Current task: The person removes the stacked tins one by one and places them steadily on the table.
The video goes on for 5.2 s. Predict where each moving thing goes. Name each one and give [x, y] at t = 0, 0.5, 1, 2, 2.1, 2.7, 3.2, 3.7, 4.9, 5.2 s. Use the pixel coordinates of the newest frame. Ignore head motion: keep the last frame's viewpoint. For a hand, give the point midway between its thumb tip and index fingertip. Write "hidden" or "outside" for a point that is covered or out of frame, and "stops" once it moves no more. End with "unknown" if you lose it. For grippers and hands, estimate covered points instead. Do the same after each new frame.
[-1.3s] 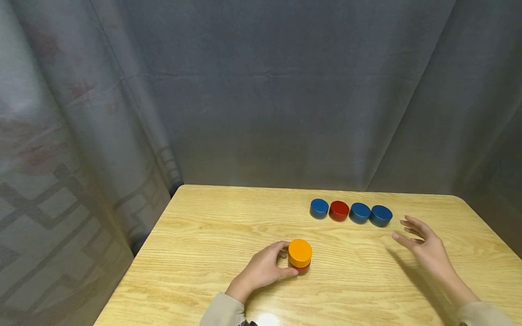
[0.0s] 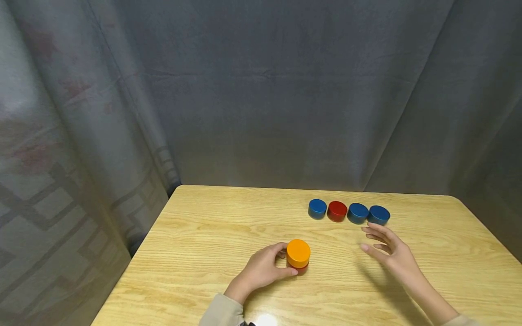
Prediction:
orange round tin: [299, 253] [299, 253] [299, 253] [299, 253] [299, 252] [299, 252] [299, 252] [308, 252] [341, 246] [348, 247]
right hand: [370, 236] [353, 240] [336, 245] [307, 251] [306, 251] [303, 253] [303, 252] [312, 252] [345, 245] [353, 246]

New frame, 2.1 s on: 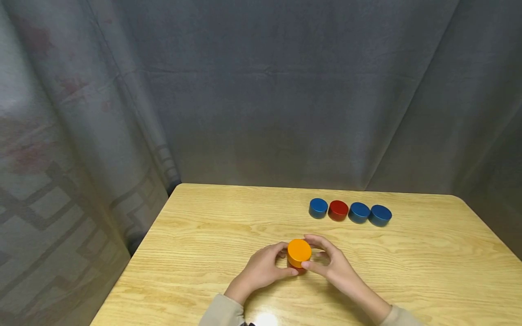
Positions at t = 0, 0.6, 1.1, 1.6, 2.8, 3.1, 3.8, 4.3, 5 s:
orange round tin: [299, 252] [299, 252] [300, 251] [309, 252] [342, 246] [350, 247] [372, 244] [387, 241] [397, 236]
right hand: [306, 251] [304, 253] [304, 252] [313, 252] [347, 245] [354, 247] [379, 245] [395, 242] [407, 237]

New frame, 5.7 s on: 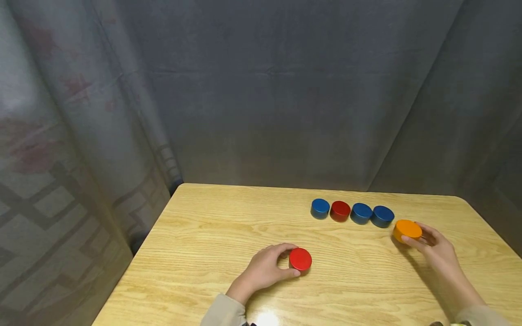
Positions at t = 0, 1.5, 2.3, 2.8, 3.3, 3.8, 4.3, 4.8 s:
red round tin: [300, 261] [299, 261] [301, 254] [302, 247] [302, 234] [299, 222] [300, 213] [300, 209]
left hand: [303, 263] [303, 265] [304, 258] [305, 251] [306, 237] [301, 224] [303, 214] [303, 209]
right hand: [419, 231] [420, 221] [427, 220] [430, 222] [428, 222] [426, 220] [428, 221] [422, 217]

